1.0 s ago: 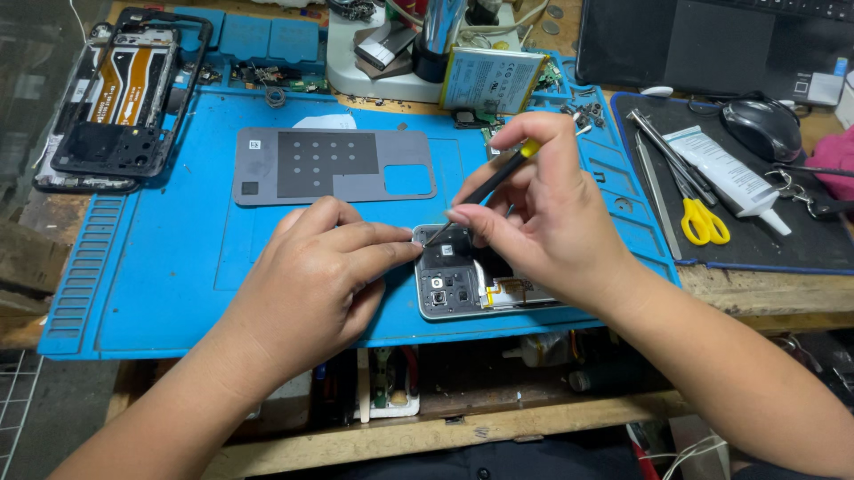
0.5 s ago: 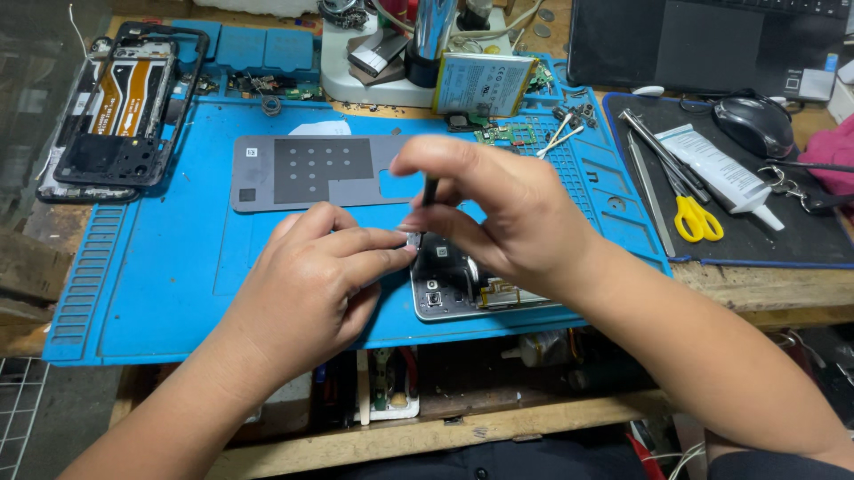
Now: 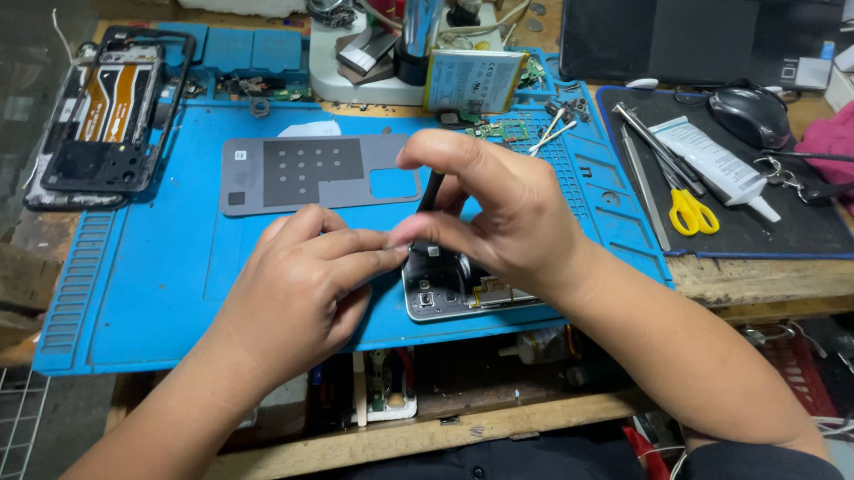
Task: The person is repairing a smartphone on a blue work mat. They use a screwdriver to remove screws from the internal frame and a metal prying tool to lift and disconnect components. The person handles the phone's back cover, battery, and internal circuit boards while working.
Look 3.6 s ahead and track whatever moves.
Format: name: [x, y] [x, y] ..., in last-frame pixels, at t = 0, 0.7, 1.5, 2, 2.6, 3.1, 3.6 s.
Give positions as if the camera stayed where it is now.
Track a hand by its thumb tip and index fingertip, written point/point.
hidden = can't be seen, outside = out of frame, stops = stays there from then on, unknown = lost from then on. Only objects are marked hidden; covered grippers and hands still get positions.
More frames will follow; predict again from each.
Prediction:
black and yellow precision screwdriver: [427, 199] [423, 200] [411, 202] [415, 201] [495, 120] [487, 130] [501, 133]
right hand: [411, 231]/[407, 164] [409, 228]/[400, 168] [410, 234]/[381, 164] [409, 230]/[386, 166] [474, 139]/[511, 50] [471, 151]/[499, 67] [497, 138]/[520, 77]

